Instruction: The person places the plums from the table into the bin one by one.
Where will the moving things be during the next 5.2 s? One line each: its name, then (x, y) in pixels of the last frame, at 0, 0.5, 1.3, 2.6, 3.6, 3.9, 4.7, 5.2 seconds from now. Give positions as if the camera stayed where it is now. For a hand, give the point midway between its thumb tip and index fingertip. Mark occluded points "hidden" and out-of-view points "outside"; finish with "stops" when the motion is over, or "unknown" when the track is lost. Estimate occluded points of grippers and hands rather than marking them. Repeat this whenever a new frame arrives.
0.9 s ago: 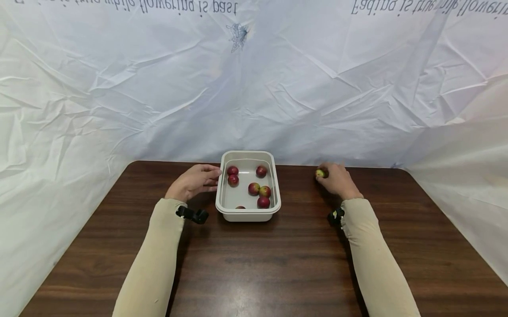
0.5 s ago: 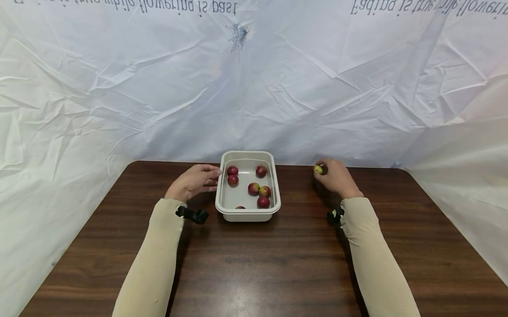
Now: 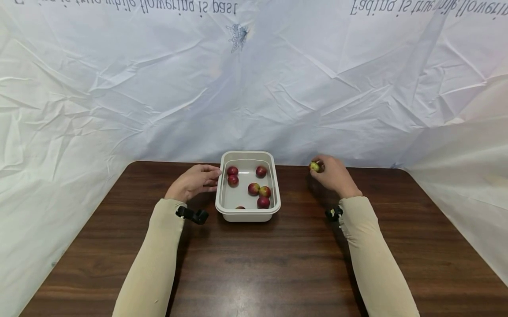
yellow-green and red plum: (317, 166) (312, 165) (303, 163) (286, 166) (266, 180) (265, 185) (264, 189) (260, 190)
right hand: (314, 168) (310, 167) (300, 167) (283, 170) (264, 183) (262, 187) (261, 193) (261, 192)

